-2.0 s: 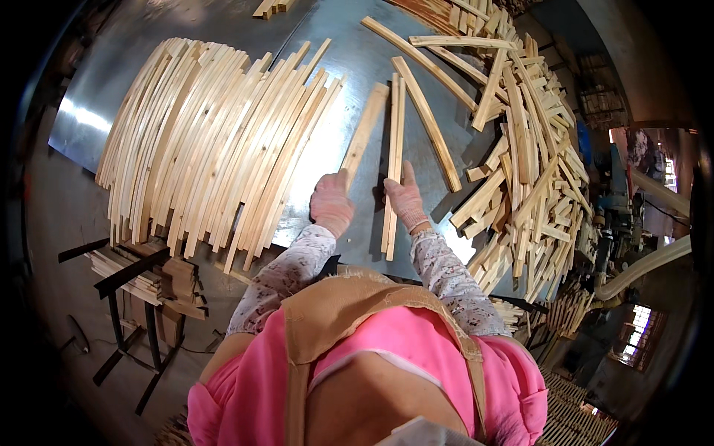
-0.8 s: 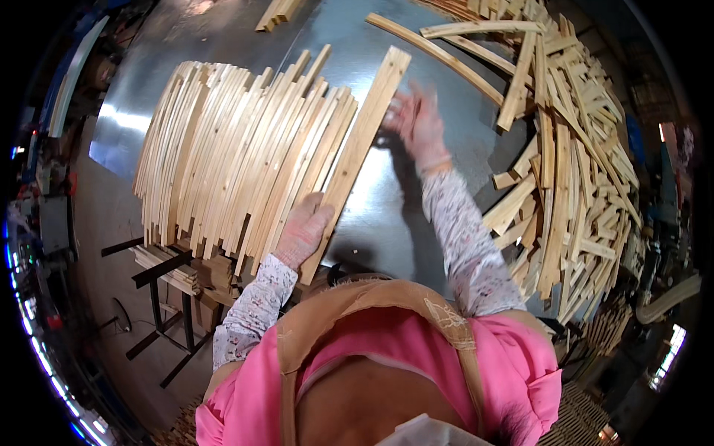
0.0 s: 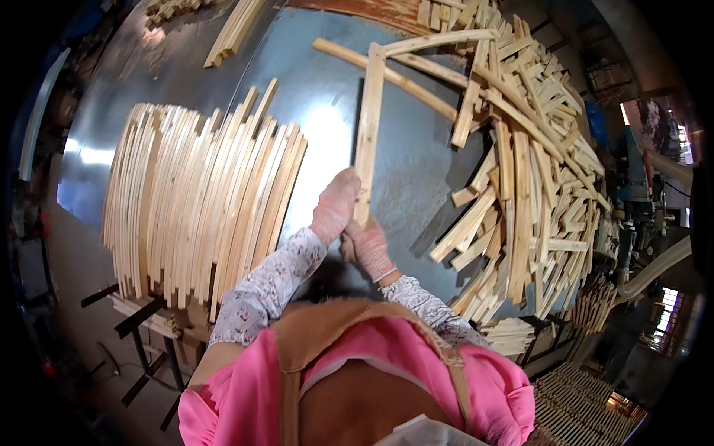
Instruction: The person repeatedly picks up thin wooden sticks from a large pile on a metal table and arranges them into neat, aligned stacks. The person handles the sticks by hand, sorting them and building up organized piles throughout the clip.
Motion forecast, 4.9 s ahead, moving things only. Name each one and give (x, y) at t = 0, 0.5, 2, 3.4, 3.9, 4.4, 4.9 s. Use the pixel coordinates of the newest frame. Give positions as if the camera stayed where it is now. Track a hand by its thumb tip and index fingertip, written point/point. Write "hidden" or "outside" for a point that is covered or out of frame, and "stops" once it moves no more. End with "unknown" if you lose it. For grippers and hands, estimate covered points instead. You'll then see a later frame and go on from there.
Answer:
knotty wooden stick: (367, 145) (497, 103) (460, 95) (333, 220) (296, 226) hidden hidden
tan wooden stick: (389, 76) (389, 76) (389, 76) (389, 76) (369, 187) (284, 229) (291, 237)
pale wooden stick: (437, 40) (437, 40) (474, 34) (360, 86) (374, 155) (302, 192) (304, 237)
wide bundle of aligned wooden sticks: (229, 201) (229, 201) (229, 201) (229, 201) (229, 201) (229, 201) (238, 221)
left hand: (358, 184)/(356, 172) (349, 207)/(344, 200) (425, 53)/(424, 40) (315, 299)/(293, 282) (287, 278)/(267, 257) (323, 287)/(303, 249) (149, 261)/(136, 247)
right hand: (350, 212)/(352, 208) (413, 91)/(425, 74) (448, 144)/(464, 123) (399, 128)/(406, 106) (372, 191)/(371, 192) (309, 247)/(307, 250) (294, 229)/(320, 203)

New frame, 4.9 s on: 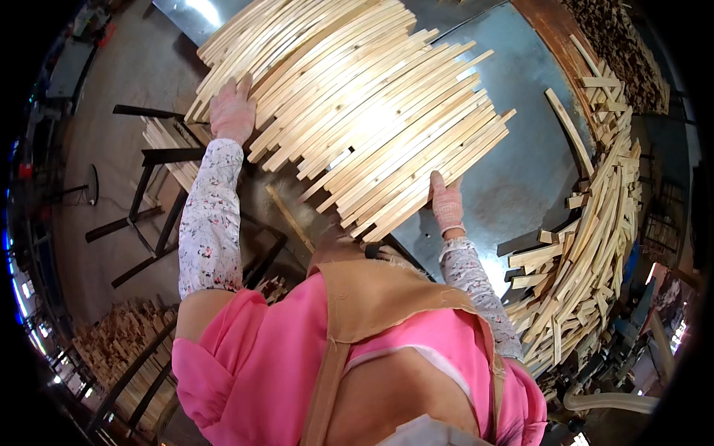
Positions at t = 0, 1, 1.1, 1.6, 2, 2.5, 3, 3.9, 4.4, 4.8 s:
wide bundle of aligned wooden sticks: (374, 128) (432, 145) (437, 144) (507, 110) (572, 47) (491, 148) (445, 147) (488, 127) (488, 127) (452, 130)
bundle of long wooden sticks: (262, 39) (316, 26) stops
long thin wooden stick: hidden hidden hidden hidden hidden (463, 195) (421, 161) (450, 103) (464, 52) (342, 34)
left hand: (253, 101)/(248, 78) (390, 110)/(372, 80) (408, 106)/(388, 80) (468, 51)/(460, 29) outside (433, 39)/(476, 63) (354, 112)/(358, 96) (423, 132)/(444, 128) (388, 35)/(384, 21) (297, 76)/(299, 46)
right hand: (435, 172)/(457, 166) (496, 150)/(508, 149) (494, 151)/(508, 148) (570, 141)/(582, 133) (620, 145)/(633, 143) (515, 203)/(528, 190) (486, 219)/(493, 210) (496, 49)/(492, 57) (526, 176)/(525, 177) (493, 178)/(499, 178)

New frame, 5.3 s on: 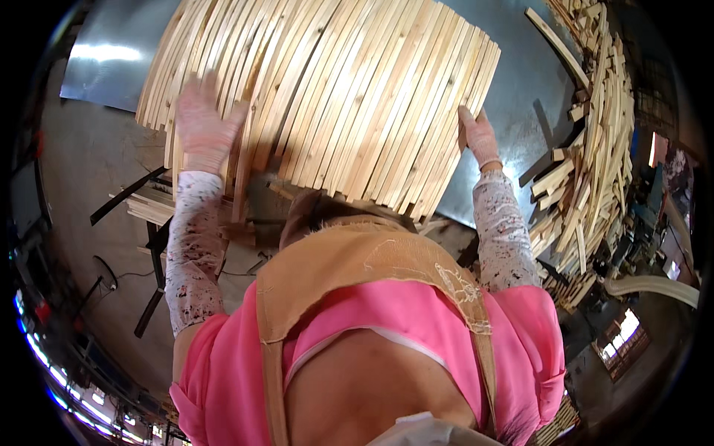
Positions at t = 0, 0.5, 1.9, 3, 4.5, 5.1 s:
bundle of long wooden sticks: (206, 61) (201, 83) (212, 88) (212, 88) (112, 260) (175, 252)
flat wooden slat: hidden hidden (402, 89) (463, 69) hidden hidden
left hand: (240, 102)/(207, 70) (201, 75)/(178, 63) (396, 166)/(392, 159) (436, 143)/(422, 99) (110, 277)/(98, 272) (182, 261)/(178, 265)
right hand: (463, 108)/(471, 106) (394, 62)/(408, 41) (467, 27)/(473, 18) outside (104, 243)/(100, 222) (174, 240)/(176, 224)

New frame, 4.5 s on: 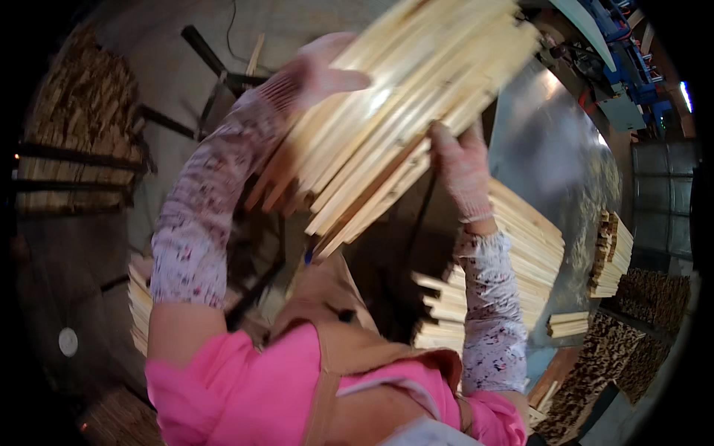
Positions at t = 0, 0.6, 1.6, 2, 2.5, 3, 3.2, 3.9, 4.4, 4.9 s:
wide bundle of aligned wooden sticks: (508, 273) (508, 273) (508, 273) (508, 273) (481, 266) (475, 279) (483, 278) (526, 228) (531, 219) (531, 219)
bundle of long wooden sticks: (385, 111) (284, 131) (314, 127) (308, 125) (301, 121) (302, 126) (299, 128) (308, 104) stops
long pale wooden stick: hidden hidden (473, 268) (473, 268) (473, 268) (473, 268) (473, 268) (473, 268) (541, 172) (615, 194)
left hand: (356, 85)/(355, 48) (265, 133)/(255, 119) (301, 135)/(299, 126) (293, 128)/(289, 122) (290, 127)/(286, 122) (295, 131)/(288, 125) (297, 135)/(288, 126) (369, 160)/(374, 132) (480, 130)/(478, 118) (555, 97)/(537, 90)
right hand: (427, 126)/(439, 116) (300, 134)/(317, 136) (473, 342)/(485, 345) (425, 404)/(418, 409) (435, 397)/(422, 395) (446, 385)/(430, 392) (451, 381)/(436, 387) (491, 306)/(492, 312) (494, 308)/(485, 312) (570, 296)/(603, 301)

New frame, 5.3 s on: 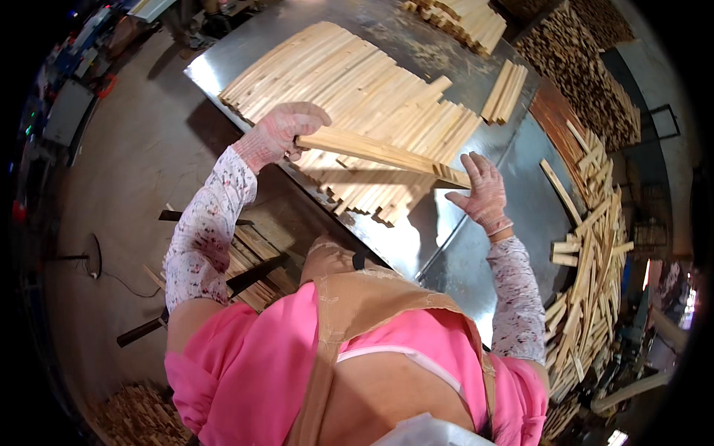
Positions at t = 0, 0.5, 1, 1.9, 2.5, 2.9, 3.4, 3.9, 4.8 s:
long pale wooden stick: (385, 154) (439, 182) (465, 224) (489, 224) (422, 185) (432, 190) stops
flat wooden slat: (407, 115) (407, 115) (407, 115) (402, 106) (420, 121) (506, 201) (574, 307) (541, 414) hidden
left hand: (316, 118)/(322, 122) (426, 91)/(430, 96) (471, 139)/(470, 142) (387, 140)/(367, 120) (382, 172)/(363, 153) (467, 247)/(460, 224) (548, 328)/(547, 323) (564, 378)/(555, 367) (561, 363)/(568, 353)
right hand: (449, 191)/(461, 155) (444, 249)/(439, 254) (471, 272)/(455, 283) (490, 279)/(476, 265) (399, 222)/(399, 218) (486, 224)/(476, 220) (566, 316)/(567, 310) (527, 418)/(527, 420) (545, 393)/(545, 395)

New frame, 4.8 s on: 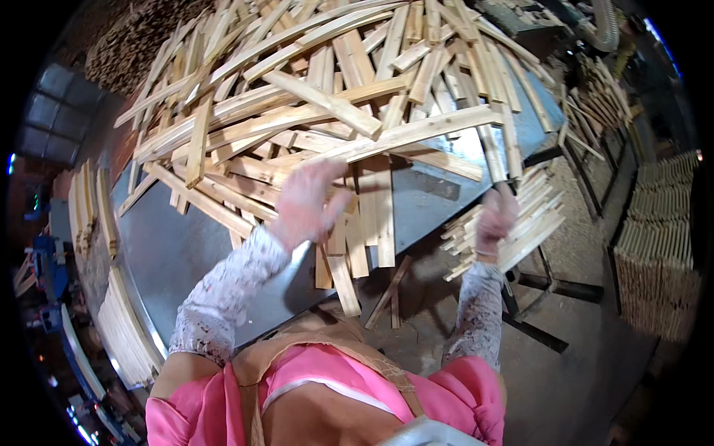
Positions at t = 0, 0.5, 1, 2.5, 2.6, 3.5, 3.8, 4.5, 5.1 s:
long flat wooden stick: (402, 134) (368, 200) (150, 193) hidden hidden hidden hidden hidden hidden
pale wooden slat: (435, 159) (444, 211) (358, 117) hidden hidden hidden hidden hidden hidden
slender wooden stick: hidden hidden hidden (154, 154) (151, 155) (176, 272) (168, 320) (135, 335) (144, 308)
slender wooden stick: hidden hidden hidden (178, 86) (177, 88) (139, 267) (112, 229) (144, 301) (130, 254)
left hand: (346, 201)/(339, 170) (300, 245)/(294, 226) (203, 239)/(204, 216) (132, 189)/(135, 185) (135, 182)/(139, 176) (185, 323)/(191, 319) (187, 370)/(184, 365) (161, 360)/(158, 357) (170, 344)/(160, 334)
right hand: (487, 191)/(500, 183) (453, 230)/(460, 207) (349, 261)/(379, 232) (167, 110)/(188, 85) (167, 114)/(186, 87) (166, 260)/(163, 240) (136, 261)/(140, 234) (175, 344)/(176, 333) (141, 267)/(144, 255)

